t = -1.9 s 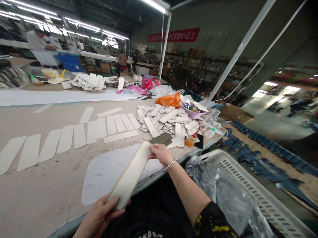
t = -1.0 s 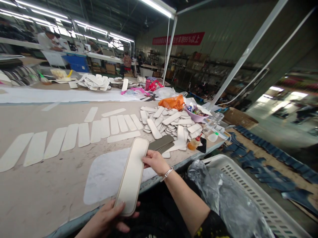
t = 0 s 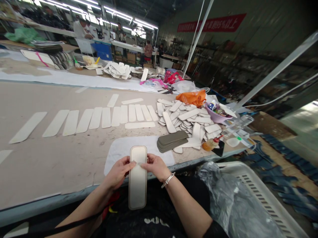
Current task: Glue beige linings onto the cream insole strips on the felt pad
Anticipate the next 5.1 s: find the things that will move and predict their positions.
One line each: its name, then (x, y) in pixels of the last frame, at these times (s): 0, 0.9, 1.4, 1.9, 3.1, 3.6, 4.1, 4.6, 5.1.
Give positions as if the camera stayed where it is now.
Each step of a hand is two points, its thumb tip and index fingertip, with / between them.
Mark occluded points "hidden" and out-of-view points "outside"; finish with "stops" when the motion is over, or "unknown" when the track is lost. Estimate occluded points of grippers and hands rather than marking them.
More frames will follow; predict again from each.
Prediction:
cream insole strip: (138, 177) (135, 184) (139, 183) (138, 185) (127, 210) (141, 172) (148, 171) (148, 173) (138, 178)
olive-backed beige lining: (138, 178) (136, 184) (140, 184) (139, 186) (135, 160) (143, 161) (148, 170) (148, 173) (138, 179)
left hand: (137, 162)/(137, 162) (142, 176)/(144, 170) (141, 159)/(149, 164) (141, 154)/(147, 162) (132, 139)/(135, 144) (144, 138)/(144, 148) (151, 145)/(152, 154) (153, 152)/(153, 159) (144, 165)/(144, 170)
right hand: (141, 165)/(140, 159) (146, 155)/(145, 148) (149, 155)/(147, 150) (149, 155)/(151, 156) outside (154, 158)/(154, 160) (159, 151)/(159, 153) (159, 151)/(161, 150) (160, 152)/(161, 150)

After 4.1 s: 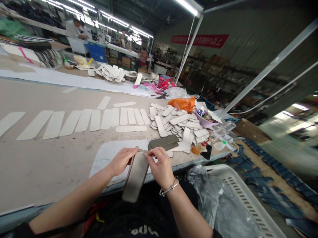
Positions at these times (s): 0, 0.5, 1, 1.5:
cream insole strip: (136, 176) (136, 178) (126, 184) (127, 167)
olive-backed beige lining: (136, 175) (135, 178) (126, 185) (127, 169)
left hand: (140, 149)/(142, 159) (142, 156)/(142, 164) (133, 170)/(133, 175) (116, 168)/(121, 162)
right hand: (148, 155)/(148, 157) (149, 155)/(151, 154) (150, 156)/(151, 154) (148, 162)/(148, 157)

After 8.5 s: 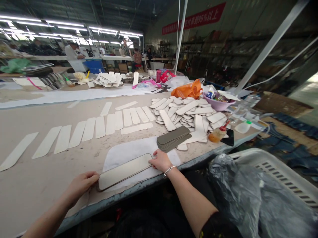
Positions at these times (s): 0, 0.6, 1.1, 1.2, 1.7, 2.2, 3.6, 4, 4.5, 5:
left hand: (101, 176)/(97, 183) (103, 177)/(99, 182) (102, 179)/(98, 184) (102, 179)/(97, 185) (104, 177)/(98, 185) (92, 190)/(96, 183) (96, 197)/(101, 190) (96, 195)/(101, 191) (97, 197)/(101, 191) (79, 185)/(87, 180)
right hand: (150, 162)/(152, 156) (150, 162)/(153, 159) (150, 162)/(151, 159) (150, 162)/(151, 159) (150, 162)/(151, 158) (150, 161)/(151, 159) (150, 161)/(151, 159) (152, 156)/(155, 156) (109, 197)/(112, 175) unknown

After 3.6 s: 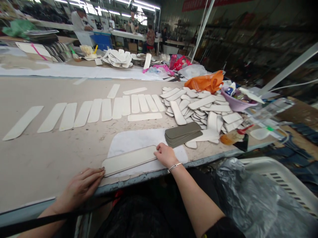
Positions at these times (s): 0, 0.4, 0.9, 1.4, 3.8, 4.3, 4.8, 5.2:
cream insole strip: (130, 160) (130, 159) (130, 160) (129, 161) (157, 130) hidden hidden hidden
olive-backed beige lining: (131, 163) (131, 163) (131, 163) (131, 163) (151, 131) (204, 111) stops
olive-backed beige lining: (182, 130) (182, 130) (182, 130) (182, 130) (182, 130) (179, 130) (164, 130) (130, 157)
left hand: (100, 181)/(105, 175) (100, 179)/(106, 176) (101, 181)/(105, 176) (83, 168)/(92, 163) unknown
right hand: (156, 153)/(157, 151) (160, 148)/(162, 149) (114, 185)/(117, 162) unknown

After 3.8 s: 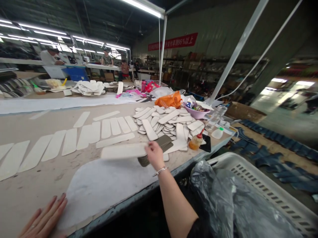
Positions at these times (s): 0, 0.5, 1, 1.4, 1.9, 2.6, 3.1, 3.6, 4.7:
olive-backed beige lining: (124, 153) (171, 124) stops
olive-backed beige lining: (160, 143) (153, 146) (135, 149) (98, 191) (94, 196) stops
cream insole strip: (115, 140) (115, 140) (115, 140) (115, 140) (115, 140) (106, 163) (91, 195) (94, 193) (96, 191)
right hand: (146, 148)/(148, 145) (138, 157)/(142, 147) (132, 150)/(131, 149) (121, 165)/(122, 167) (127, 173)/(128, 164) (132, 160)/(136, 152) (127, 172)/(129, 176) (127, 173)/(129, 178) (126, 175)/(128, 179)

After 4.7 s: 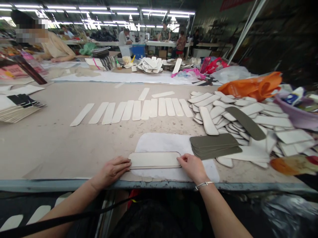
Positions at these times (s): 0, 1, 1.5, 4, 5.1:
olive-backed beige lining: (155, 162) (155, 162) (155, 162) (178, 138) hidden
cream insole strip: (155, 159) (155, 159) (151, 163) (190, 139) hidden
olive-backed beige lining: (214, 141) (214, 141) (214, 141) (214, 141) (202, 133)
right hand: (180, 158)/(181, 163) (180, 159)/(180, 162) (142, 179)/(146, 156) (207, 143)/(201, 142) (214, 143)/(209, 141)

